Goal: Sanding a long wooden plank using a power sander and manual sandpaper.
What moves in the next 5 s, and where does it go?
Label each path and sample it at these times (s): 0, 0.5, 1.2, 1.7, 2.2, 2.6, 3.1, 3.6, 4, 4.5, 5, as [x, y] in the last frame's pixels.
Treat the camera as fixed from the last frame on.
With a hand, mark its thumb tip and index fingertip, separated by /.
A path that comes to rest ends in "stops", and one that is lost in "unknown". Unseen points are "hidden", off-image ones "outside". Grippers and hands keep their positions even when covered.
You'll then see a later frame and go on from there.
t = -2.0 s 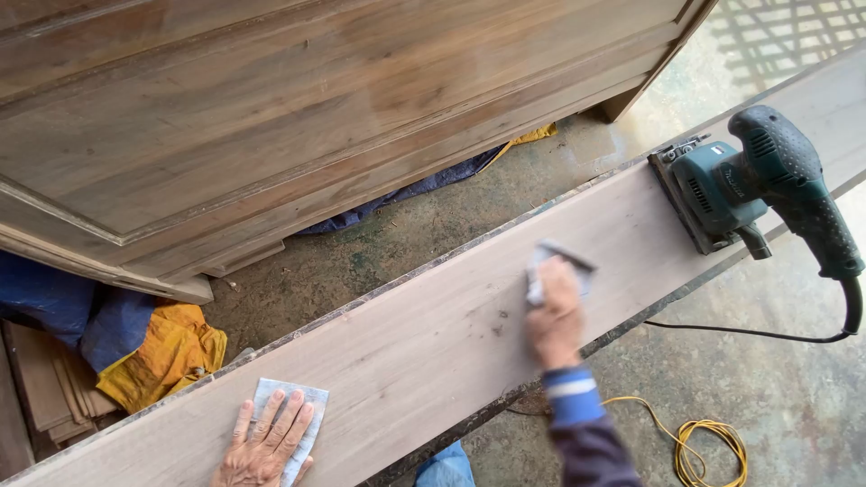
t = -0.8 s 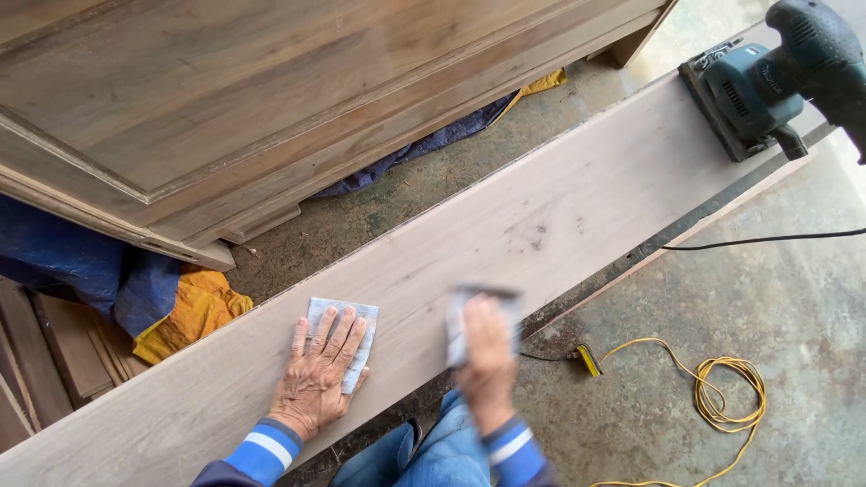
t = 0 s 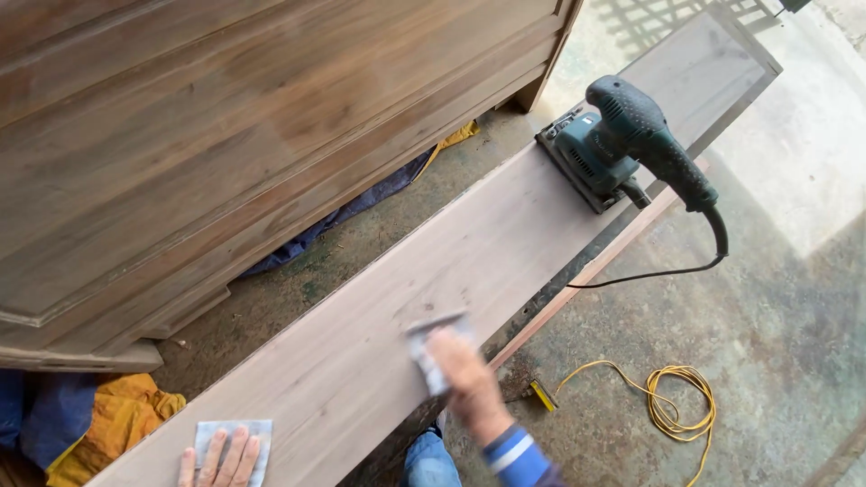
light blue folded sandpaper: [233, 452] [554, 271] [344, 394] [346, 394] [347, 394] [349, 395] [483, 254] [304, 373] outside outside outside
worn gray sandpaper with dark patch: [441, 349] [584, 218] [442, 332] [452, 261] [472, 227] [526, 173] [577, 227] [560, 208] [227, 401] [219, 393] [369, 273]
left hand: [258, 450]/[251, 436] [562, 298]/[572, 260] [362, 424]/[362, 391] unknown
right hand: [433, 359]/[427, 345] [580, 229]/[575, 214] [449, 327]/[447, 306] [448, 272]/[445, 246] [468, 245]/[458, 216] [511, 193]/[505, 172] [572, 247]/[568, 220] [542, 231]/[540, 201] [261, 414]/[205, 384] [260, 406]/[201, 375] [374, 288]/[354, 266]

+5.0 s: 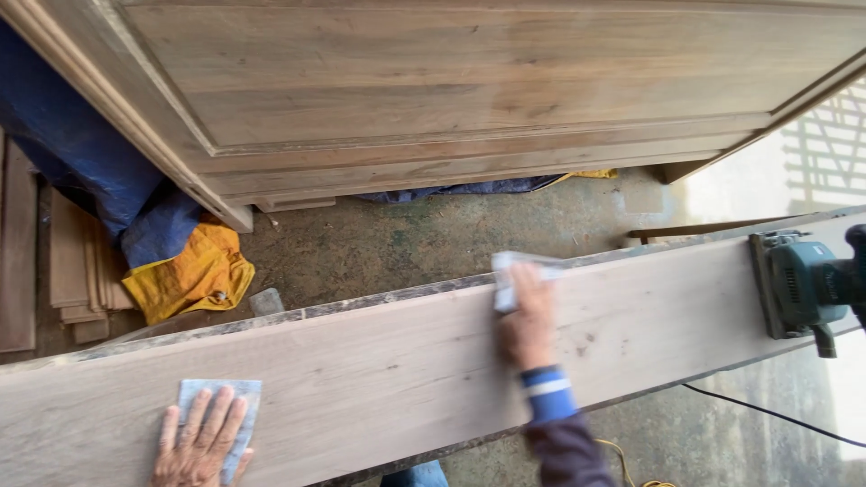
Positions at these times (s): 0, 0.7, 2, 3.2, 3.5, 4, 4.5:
light blue folded sandpaper: [218, 422] [289, 394] [417, 366] [418, 354] [544, 327] [408, 389] [417, 380]
worn gray sandpaper with dark patch: [525, 280] [556, 291] [574, 290] [552, 334] [731, 315] [528, 366] [513, 362]
left hand: [250, 449]/[238, 403] [310, 413]/[317, 390] [423, 406]/[439, 362] [428, 394]/[446, 349] [546, 362]/[567, 325] [416, 428]/[434, 382] [421, 419]/[437, 374]
right hand: [521, 294]/[516, 267] [577, 309]/[564, 269] [596, 306]/[579, 273] [563, 348]/[551, 317] [708, 325]/[718, 303] [534, 367]/[538, 337] [514, 359]/[523, 335]

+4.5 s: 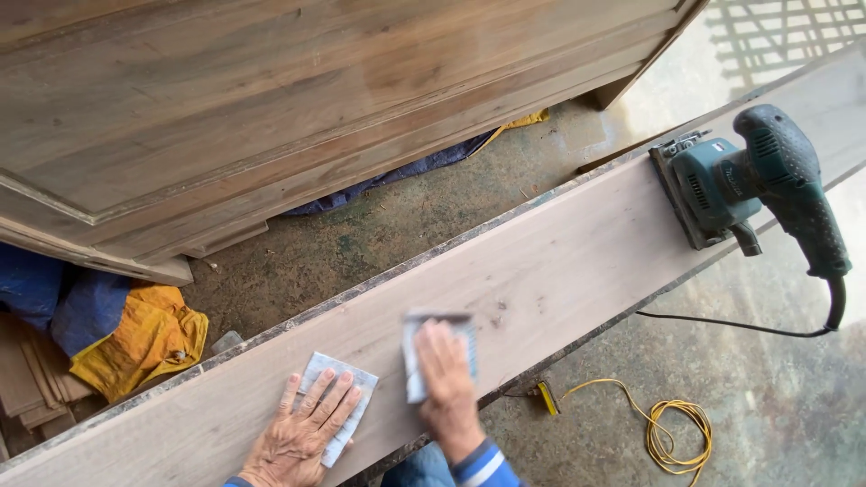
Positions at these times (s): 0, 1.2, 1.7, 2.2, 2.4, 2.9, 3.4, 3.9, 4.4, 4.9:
teal power sander: [744, 179] [744, 179] [755, 193] [716, 194] [716, 210] [632, 215] [518, 277] [483, 309] [609, 243] [446, 303]
light blue folded sandpaper: [334, 402] [454, 344] [427, 346] [309, 482] [334, 456] [405, 414] hidden hidden hidden hidden
worn gray sandpaper with dark patch: [438, 353] [491, 316] [465, 330] [350, 439] [360, 415] [432, 360] [429, 268] [433, 266] [639, 200] [372, 272]
left hand: [349, 440]/[353, 390] [464, 322]/[466, 300] [438, 318]/[445, 299] [322, 443]/[317, 412] [334, 426]/[337, 394] [402, 379]/[409, 342] [373, 286]/[392, 260] [386, 270]/[413, 263] [590, 205]/[581, 197] [328, 306]/[363, 288]
right hand: [442, 348]/[440, 322] [718, 245]/[771, 205] [766, 236]/[784, 223] [762, 234]/[781, 217] [765, 244]/[770, 227] [699, 231]/[687, 201] [577, 269]/[550, 233] [531, 296]/[521, 268] [657, 242]/[654, 214] [502, 285]/[471, 254]

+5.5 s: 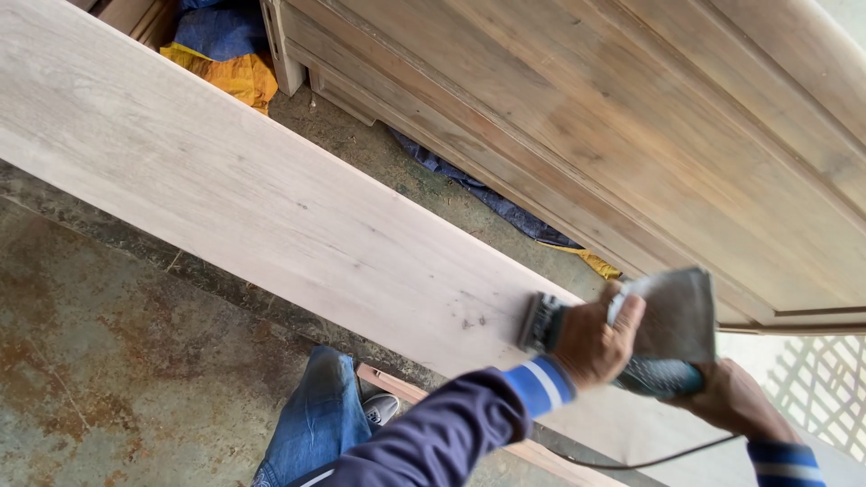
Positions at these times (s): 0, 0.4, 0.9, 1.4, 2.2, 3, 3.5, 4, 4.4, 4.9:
teal power sander: [633, 365] [653, 370] [501, 295] [340, 231] [633, 411] [539, 375] [351, 275] [468, 359] [639, 464] [638, 442]
worn gray sandpaper with dark patch: [668, 317] [708, 329] [508, 226] [299, 135] [664, 374] [545, 316] [323, 200] [452, 298] [656, 414] [651, 395]
left hand: [631, 295]/[631, 299] [675, 315]/[666, 308] [466, 209]/[488, 226] [253, 116]/[285, 138] [632, 354]/[626, 351] [517, 298]/[522, 305] [302, 182]/[307, 186] [431, 280]/[434, 278] [628, 394]/[621, 390] [633, 376]/[615, 376]
right hand: [661, 399]/[676, 378] [690, 412]/[701, 388] [532, 331]/[546, 295] [387, 271]/[403, 240] [665, 446]/[675, 423] [579, 403]/[573, 369] [413, 305]/[412, 295] [518, 379]/[509, 364] [663, 486]/[659, 458] [672, 468]/[662, 437]

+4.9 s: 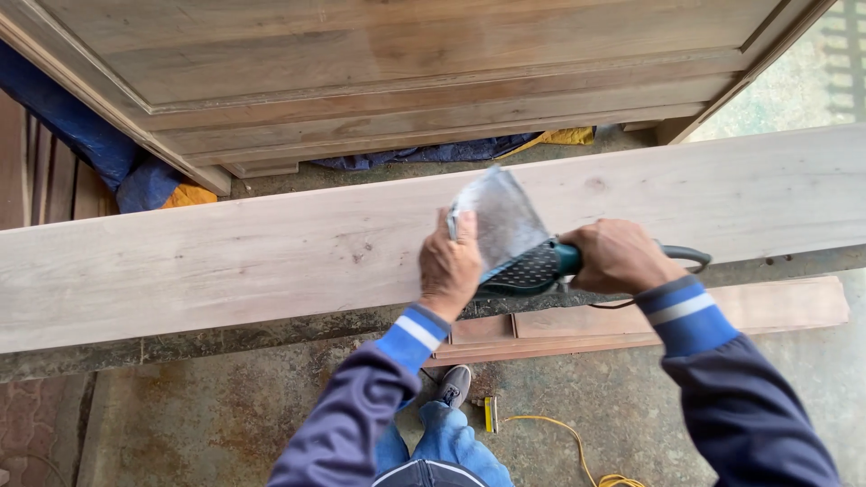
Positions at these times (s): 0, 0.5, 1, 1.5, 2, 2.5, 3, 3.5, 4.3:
teal power sander: [525, 268] [502, 268] [600, 249] [392, 264] [177, 265] [105, 260] [310, 256] [501, 251] [226, 284]
worn gray sandpaper with dark patch: [499, 219] [493, 214] [645, 195] [370, 203] [152, 203] [67, 198] [273, 194] [501, 207] [190, 228]
left hand: [462, 212]/[468, 223] [462, 204]/[460, 208] [611, 198]/[599, 192] [350, 211]/[332, 202] [123, 203]/[109, 200] [26, 193]/[21, 198] [256, 199]/[235, 191] [484, 206]/[469, 207] [170, 234]/[154, 223]
right hand: [580, 274]/[565, 253] [551, 267]/[548, 256] [674, 271]/[675, 250] [450, 269]/[465, 244] [216, 266]/[232, 242] [150, 259]/[158, 239] [371, 266]/[391, 242] [602, 274]/[623, 252] [265, 293]/[280, 269]

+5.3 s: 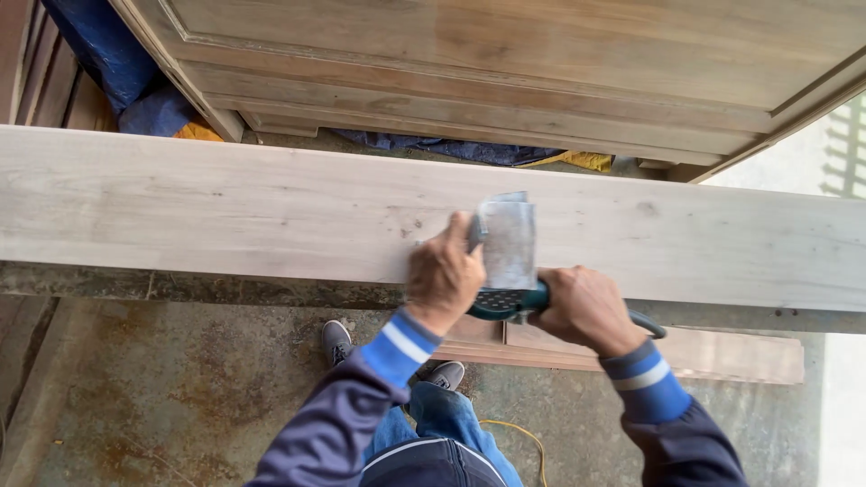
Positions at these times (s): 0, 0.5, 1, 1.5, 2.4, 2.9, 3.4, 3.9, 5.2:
teal power sander: [503, 300] [673, 294] [566, 249] [337, 173] [384, 159] [361, 155] [585, 192] [701, 224] [265, 165]
worn gray sandpaper with dark patch: [505, 242] [730, 251] [592, 197] [321, 107] [383, 90] [350, 90] [622, 126] [783, 154] [242, 81]
left hand: [477, 233]/[470, 228] [698, 242]/[691, 233] [563, 193]/[557, 185] [298, 103]/[286, 98] [359, 100]/[345, 84] [322, 94]/[309, 86] [595, 133]/[589, 125] [763, 153]/[745, 163] [209, 83]/[196, 73]
right hand: [533, 310]/[540, 296] [708, 333]/[739, 323] [608, 280]/[627, 267] [381, 183]/[385, 163] [416, 181]/[433, 162] [398, 171]/[406, 150] [636, 232]/[652, 219] [772, 277]/[782, 265] [299, 185]/[304, 148]

